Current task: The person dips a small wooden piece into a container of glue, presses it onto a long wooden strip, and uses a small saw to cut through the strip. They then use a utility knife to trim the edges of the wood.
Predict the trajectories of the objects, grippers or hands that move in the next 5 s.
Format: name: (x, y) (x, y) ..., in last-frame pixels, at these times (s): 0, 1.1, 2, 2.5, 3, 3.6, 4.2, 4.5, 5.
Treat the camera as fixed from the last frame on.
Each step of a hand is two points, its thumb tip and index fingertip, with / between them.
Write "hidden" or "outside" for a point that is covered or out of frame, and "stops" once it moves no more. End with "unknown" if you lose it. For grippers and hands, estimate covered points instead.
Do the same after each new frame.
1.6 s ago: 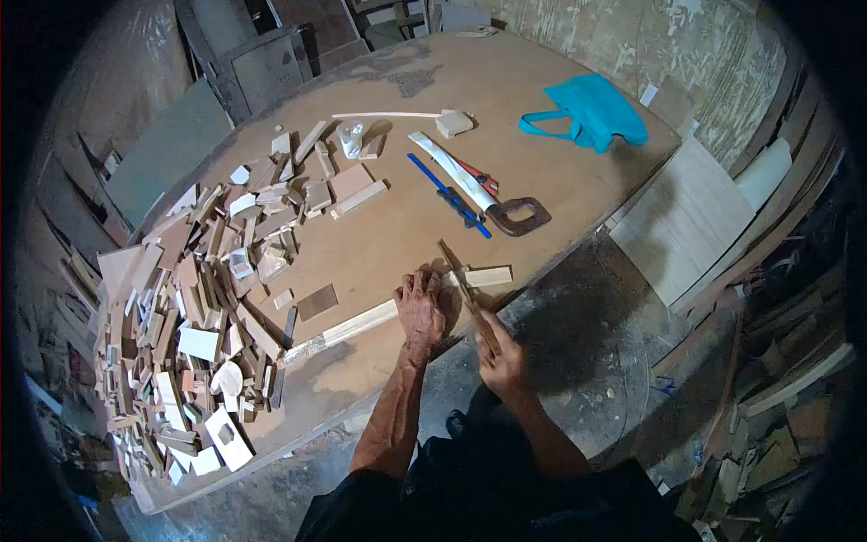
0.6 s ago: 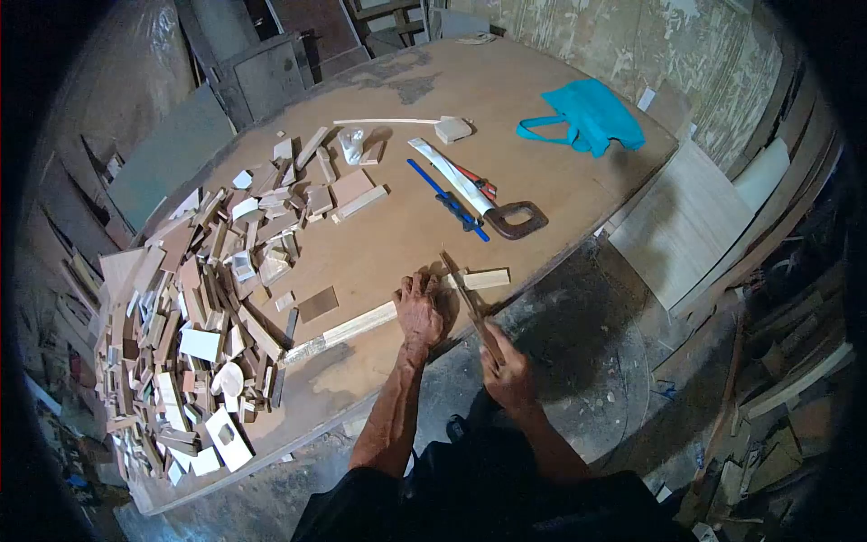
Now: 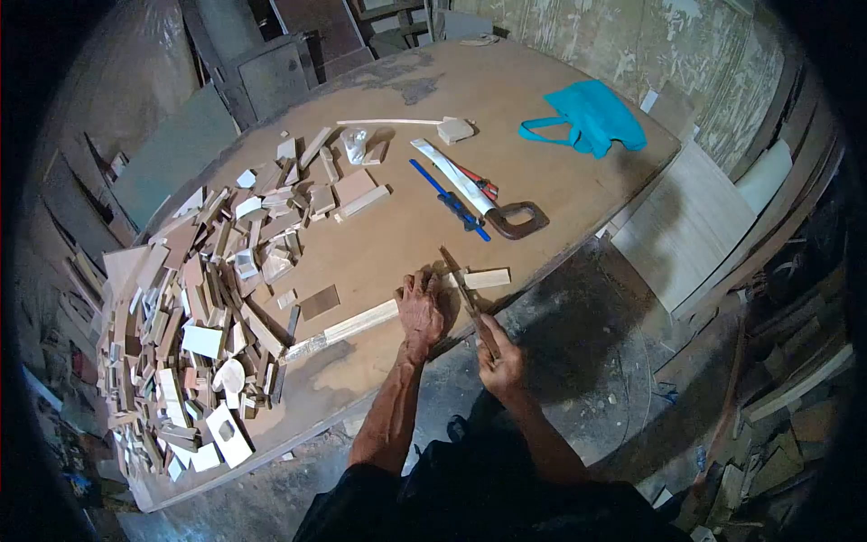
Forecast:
long pale wooden strip: (367, 320) (367, 321) (370, 317) (367, 307) (370, 312) (360, 305) (357, 301) (357, 302) (348, 294)
left hand: (437, 301)/(437, 271) (439, 299)/(429, 274) (436, 266)/(428, 277) (433, 259)/(425, 276) (431, 260)/(427, 278) (419, 253)/(417, 271) (413, 251)/(410, 268) (412, 252)/(410, 270) (403, 239)/(400, 257)
right hand: (481, 348)/(488, 318) (484, 348)/(488, 318) (478, 336)/(481, 300) (482, 351)/(486, 318) (481, 334)/(482, 302) (481, 344)/(474, 310) (471, 337)/(470, 306) (469, 337)/(467, 304) (468, 335)/(469, 297)

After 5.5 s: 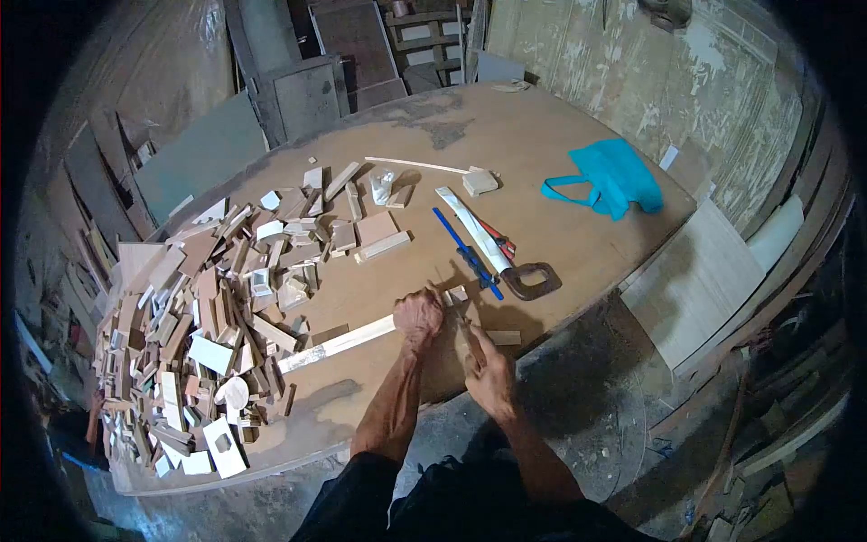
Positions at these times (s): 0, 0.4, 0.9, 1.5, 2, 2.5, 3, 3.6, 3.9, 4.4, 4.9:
hand saw with dark blade and brown handle: (463, 322) (463, 321) (486, 301) (463, 267) (458, 266) (470, 272) stops
long pale wooden strip: (373, 329) (372, 322) (358, 319) (351, 310) (284, 246) (290, 270) (292, 273) (330, 278) (363, 294) (346, 294) (343, 282)
tiny square wood chip: (458, 294) (449, 288) (449, 275) stops
left hand: (430, 284)/(426, 299) (434, 270)/(428, 288) (420, 264)/(410, 272) (425, 260)/(406, 249) (293, 172)/(285, 172) (213, 202)/(218, 206) (251, 243)/(229, 223) (292, 242)/(271, 226) (365, 267)/(350, 261) (367, 294)/(366, 265) (357, 286)/(355, 262)
right hand: (469, 356)/(472, 323) (474, 351)/(476, 323) (502, 336)/(501, 311) (473, 304)/(477, 276) (460, 294)/(459, 266) (368, 312)/(372, 288) (371, 333)/(372, 316) (397, 343)/(398, 330) (377, 345)/(378, 346) (412, 339)/(409, 330) (433, 320)/(432, 307)

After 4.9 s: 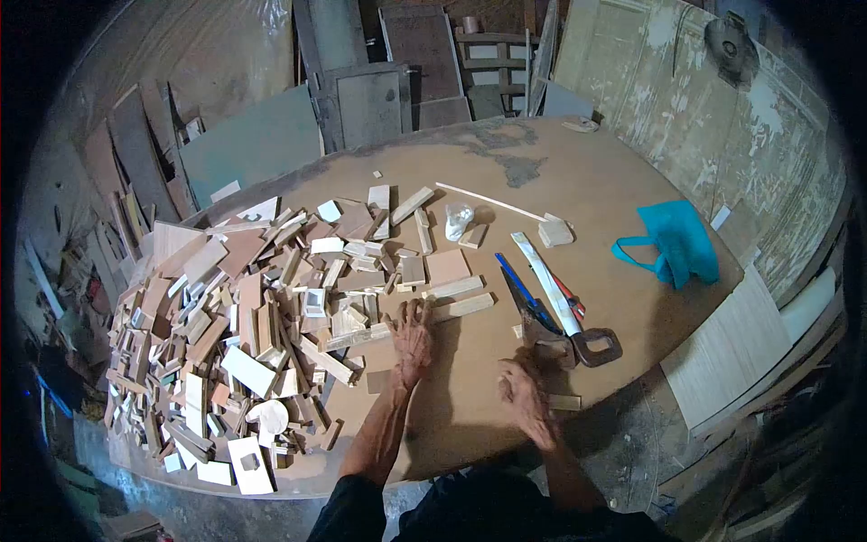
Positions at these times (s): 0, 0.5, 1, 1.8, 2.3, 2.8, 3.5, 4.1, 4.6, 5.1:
short pale wooden strip piece: (562, 402) (558, 400) (471, 346) stops
pinkish square plywood piece: (447, 267) (447, 267) (447, 267) (441, 263) (437, 251) (444, 328) (457, 386) (451, 395) (456, 376) (455, 377)
left hand: (423, 328)/(425, 303) (417, 350)/(417, 327) (426, 361)/(429, 336) (449, 357)/(433, 339) (443, 357)/(430, 340) (427, 338)/(426, 322) (446, 377)/(445, 370) (440, 380)/(434, 374) (442, 373)/(437, 357) (406, 346)/(410, 333)
right hand: (505, 381)/(504, 367) (563, 411)/(566, 390) (477, 351)/(476, 327) (435, 276)/(463, 242) (460, 267)/(455, 256) (487, 323)/(477, 297) (476, 373)/(476, 358) (474, 392)/(471, 380) (477, 372)/(476, 363) (487, 372)/(486, 359)

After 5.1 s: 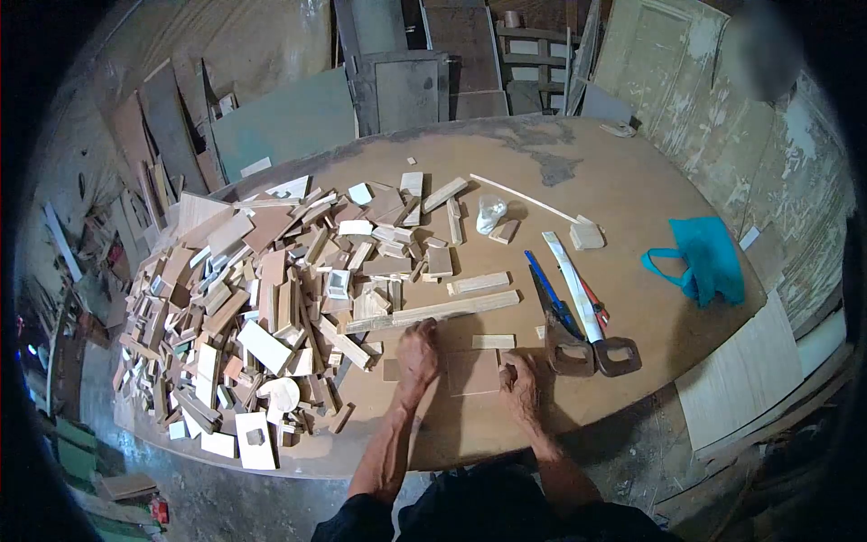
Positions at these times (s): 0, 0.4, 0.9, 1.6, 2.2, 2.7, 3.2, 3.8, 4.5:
thick rectangular wooden stick: (478, 283) (478, 283) (478, 283) (478, 283) (478, 283) (478, 283) (478, 283) (482, 283) (479, 302)
left hand: (427, 336)/(432, 324) (423, 318)/(421, 304) (447, 279)/(425, 259) (428, 273)/(416, 250) (405, 230)/(400, 210) (405, 222)/(399, 213) (460, 241)/(453, 232) (475, 294)/(478, 281) (472, 304)/(485, 297)
right hand: (506, 371)/(506, 358) (501, 372)/(499, 359) (503, 369)/(502, 360) (499, 375)/(499, 367) (503, 366)/(504, 362) (501, 369)/(503, 365) (504, 366)/(503, 361) (500, 372)/(501, 366) (541, 357)/(546, 335)

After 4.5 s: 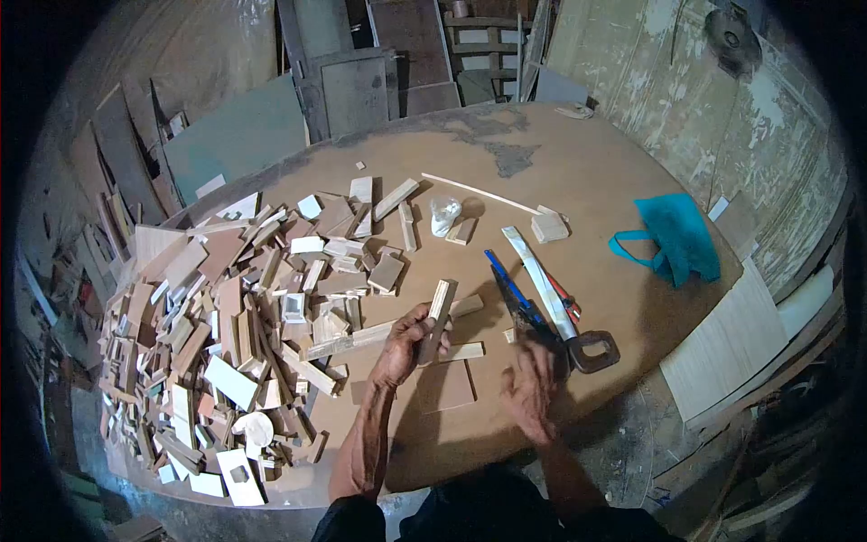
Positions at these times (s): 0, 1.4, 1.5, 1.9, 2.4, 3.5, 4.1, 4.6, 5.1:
hand saw with dark blade and brown handle: (527, 327) (551, 429) (553, 438) (557, 453) (561, 449) (575, 447) stops
thick rectangular wooden stick: (436, 321) (511, 404) (510, 409) (515, 403) (521, 404) (520, 412) (524, 414) stops
left hand: (430, 323)/(443, 312) (502, 415)/(493, 379) (497, 423)/(487, 386) (493, 416)/(498, 392) (507, 416)/(505, 389) (512, 422)/(503, 391) (504, 429)/(509, 402) (510, 424)/(511, 397) (516, 425)/(525, 394)
right hand: (511, 367)/(514, 345) (566, 468)/(573, 450) (567, 474)/(573, 455) (568, 484)/(573, 467) (569, 481)/(576, 462) (581, 482)/(588, 463) (575, 474)/(583, 456) (576, 477)/(583, 458) (579, 480)/(587, 462)

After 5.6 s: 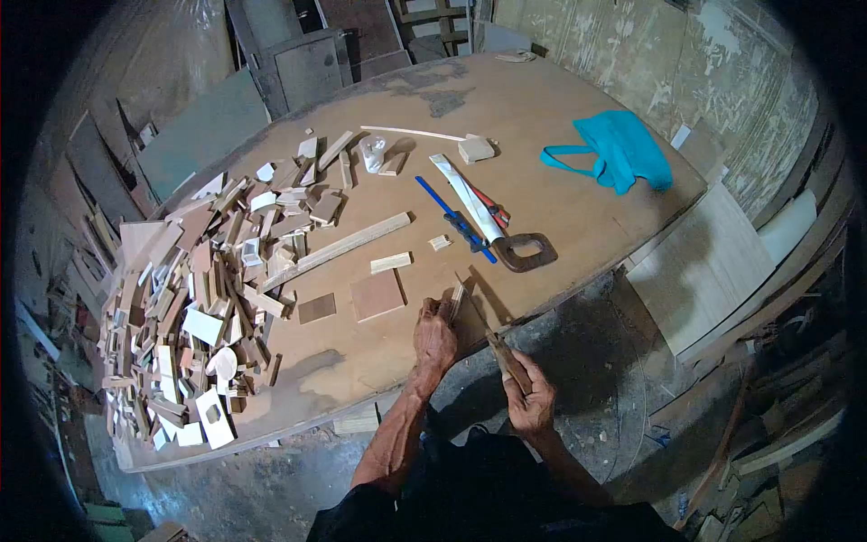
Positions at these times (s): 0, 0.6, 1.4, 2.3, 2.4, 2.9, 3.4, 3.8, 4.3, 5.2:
left hand: (446, 322)/(450, 294) (444, 323)/(449, 297) (453, 309)/(452, 286) (457, 279)/(451, 284) (458, 279)/(452, 283) (457, 282)/(454, 279) (456, 283)/(453, 281) (461, 279)/(452, 281) (459, 285)/(454, 281) (451, 324)/(448, 300)
right hand: (509, 377)/(516, 354) (509, 377)/(516, 354) (506, 372)/(512, 347) (508, 374)/(512, 348) (509, 373)/(513, 348) (510, 370)/(513, 345) (504, 369)/(510, 344) (500, 362)/(505, 334) (502, 364)/(506, 334) (496, 366)/(499, 339)

